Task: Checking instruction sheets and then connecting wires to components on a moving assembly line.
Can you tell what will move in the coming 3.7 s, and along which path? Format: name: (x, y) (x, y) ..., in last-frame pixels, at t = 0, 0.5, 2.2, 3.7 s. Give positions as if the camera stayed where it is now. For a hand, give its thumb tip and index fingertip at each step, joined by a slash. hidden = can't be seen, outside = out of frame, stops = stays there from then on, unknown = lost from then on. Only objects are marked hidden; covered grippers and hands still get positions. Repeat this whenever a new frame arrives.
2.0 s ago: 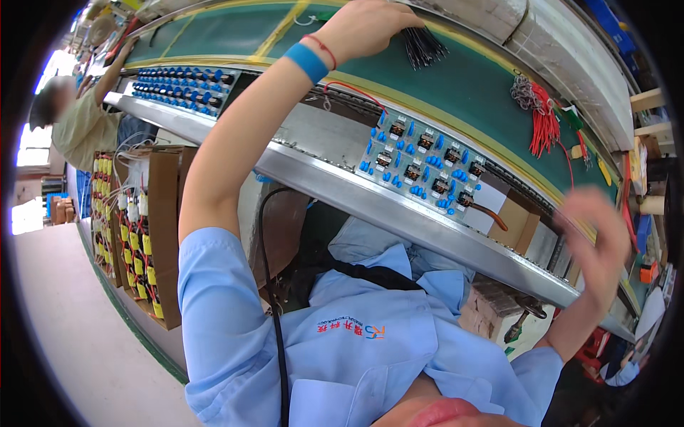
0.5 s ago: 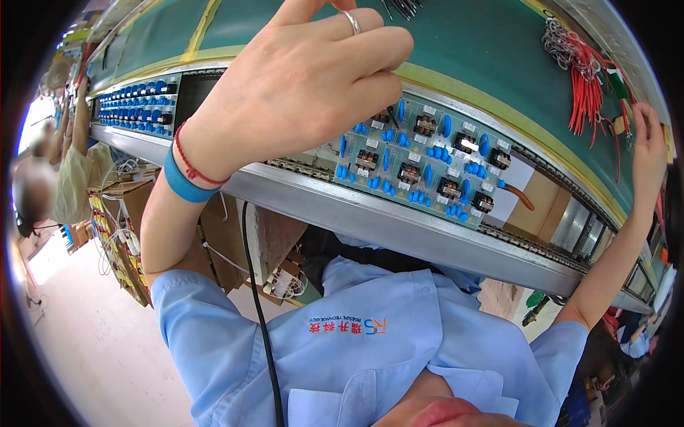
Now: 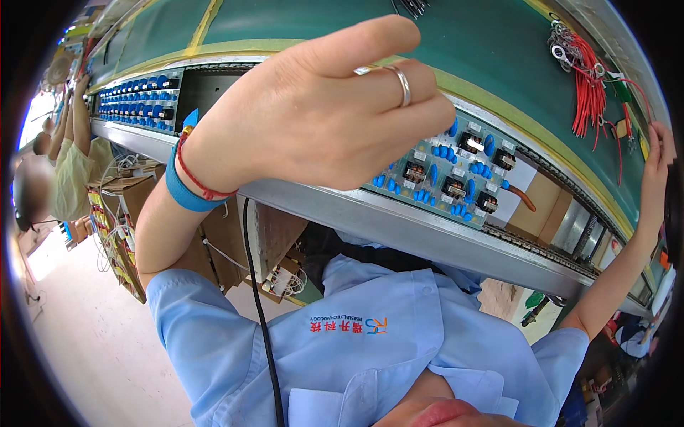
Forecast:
red ring-terminal wire: (639, 92) hidden (350, 57) (350, 57)
left hand: (391, 107)/(399, 106) (401, 70)/(410, 51) outside (436, 33)/(454, 3)
right hand: (656, 135)/(654, 124) (653, 124)/(643, 99) (609, 104)/(611, 101) (619, 101)/(611, 86)

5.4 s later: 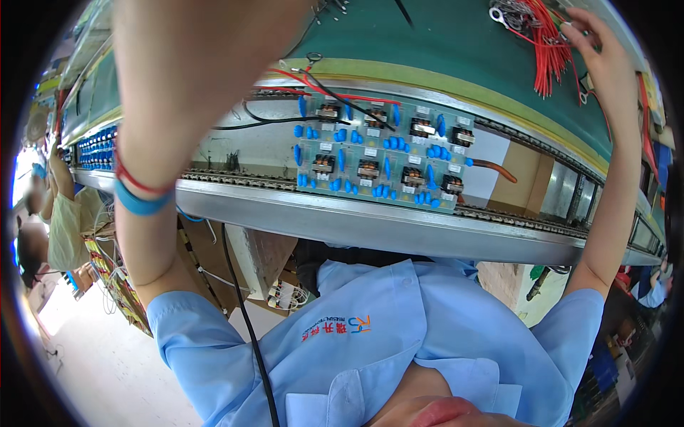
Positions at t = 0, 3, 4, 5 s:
red ring-terminal wire: hidden hidden (435, 47) (390, 65)
black ring-terminal wire: hidden (382, 125) (396, 110) (396, 110)
left hand: outside (372, 82)/(378, 51) outside (256, 186)/(259, 174)
right hand: (564, 23)/(567, 17) (620, 62)/(610, 47) (448, 62)/(447, 54) (555, 31)/(562, 35)

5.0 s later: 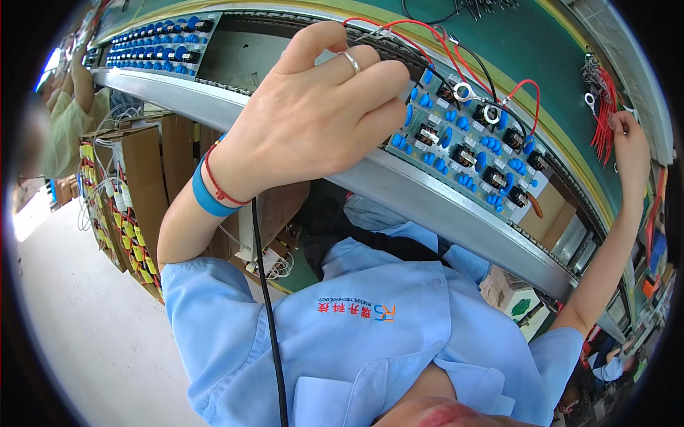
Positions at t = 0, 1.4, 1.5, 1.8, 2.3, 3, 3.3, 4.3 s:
red ring-terminal wire: hidden hidden hidden hidden hidden hidden (618, 117) (459, 96)
black ring-terminal wire: (411, 91) (359, 87) stops
black ring-terminal wire: hidden hidden hidden hidden hidden hidden (352, 12) (397, 168)
left hand: (363, 121)/(383, 109) outside outside outside outside outside outside (380, 193)/(383, 151)
right hand: (614, 113)/(617, 118) (422, 74)/(418, 66) (421, 76)/(417, 67) (415, 80)/(411, 68) (563, 58)/(554, 26) (612, 145)/(612, 136) (626, 137)/(626, 123) (475, 108)/(473, 98)

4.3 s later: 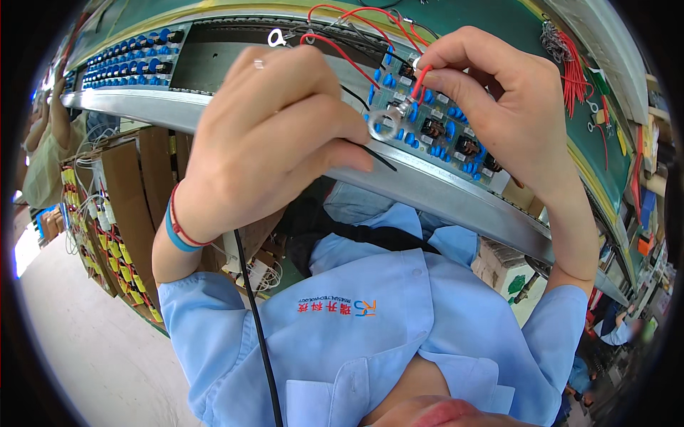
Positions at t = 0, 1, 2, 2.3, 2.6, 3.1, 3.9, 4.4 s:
red ring-terminal wire: (421, 77) hidden hidden hidden hidden hidden (350, 78) (350, 78)
black ring-terminal wire: (369, 152) hidden hidden hidden hidden (398, 49) (335, 80) (335, 80)
left hand: (351, 164)/(348, 121) (375, 154)/(401, 135) (394, 120)/(405, 114) (399, 114)/(411, 112) (392, 111)/(406, 107) (395, 121)/(408, 117) outside (453, 79)/(461, 68)
right hand: (433, 75)/(430, 67) (424, 69)/(411, 47) (587, 93)/(590, 89) (586, 87)/(588, 85) (592, 91)/(595, 90) (592, 90)/(594, 87) (583, 88)/(585, 78) (614, 102)/(619, 95)

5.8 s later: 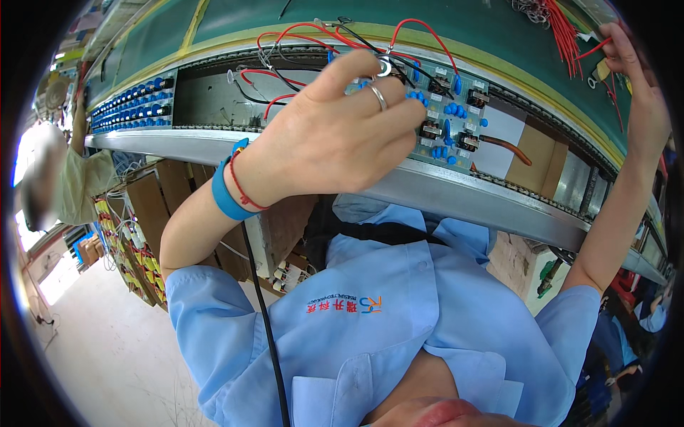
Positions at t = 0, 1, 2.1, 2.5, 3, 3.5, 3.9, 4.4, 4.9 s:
red ring-terminal wire: (593, 49) (422, 63) (386, 91) stops
red ring-terminal wire: hidden hidden hidden hidden hidden hidden (588, 58) (502, 68) (457, 73)
black ring-terminal wire: hidden hidden hidden (404, 74) hidden hidden hidden (397, 117) (397, 117)
left hand: (380, 137)/(393, 131) outside outside (384, 36)/(406, 34) (439, 131)/(455, 123) (422, 141)/(440, 133) (421, 144)/(438, 134) (373, 142)/(377, 90) (197, 90)/(189, 75)

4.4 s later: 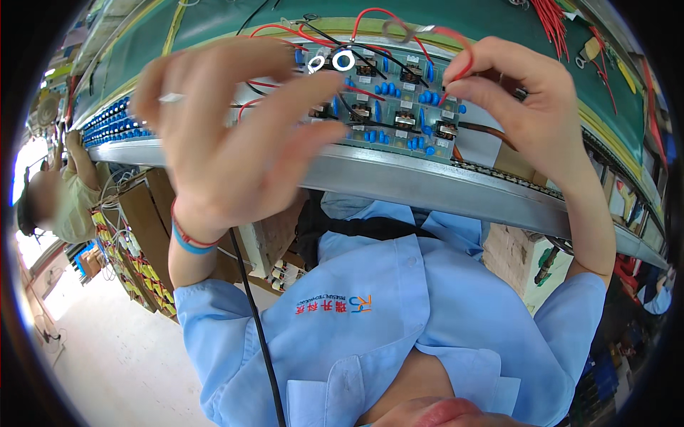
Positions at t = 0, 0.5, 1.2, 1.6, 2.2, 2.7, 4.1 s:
circuit board panel with blue components: (385, 105) (385, 105) (385, 105) (385, 105) (385, 105) (424, 105) (631, 210)
red ring-terminal wire: (383, 12) (383, 12) (383, 12) (383, 12) (383, 12) (449, 23) hidden
red ring-terminal wire: (249, 102) (249, 102) (249, 102) (249, 102) (249, 102) (296, 110) hidden
red ring-terminal wire: (466, 48) (415, 59) (390, 88) (348, 102) (348, 102) (418, 115) hidden
left hand: (332, 144)/(328, 90) (165, 110)/(156, 96) (169, 102)/(173, 86) (154, 109)/(165, 81) (164, 153)/(165, 108) (175, 176)/(177, 125) (339, 60)/(339, 23)
right hand: (464, 84)/(461, 77) (438, 91)/(434, 79) (429, 98)/(426, 86) (500, 141)/(497, 121) (347, 188)/(299, 165) (375, 169)/(327, 138) (605, 235)/(616, 216)

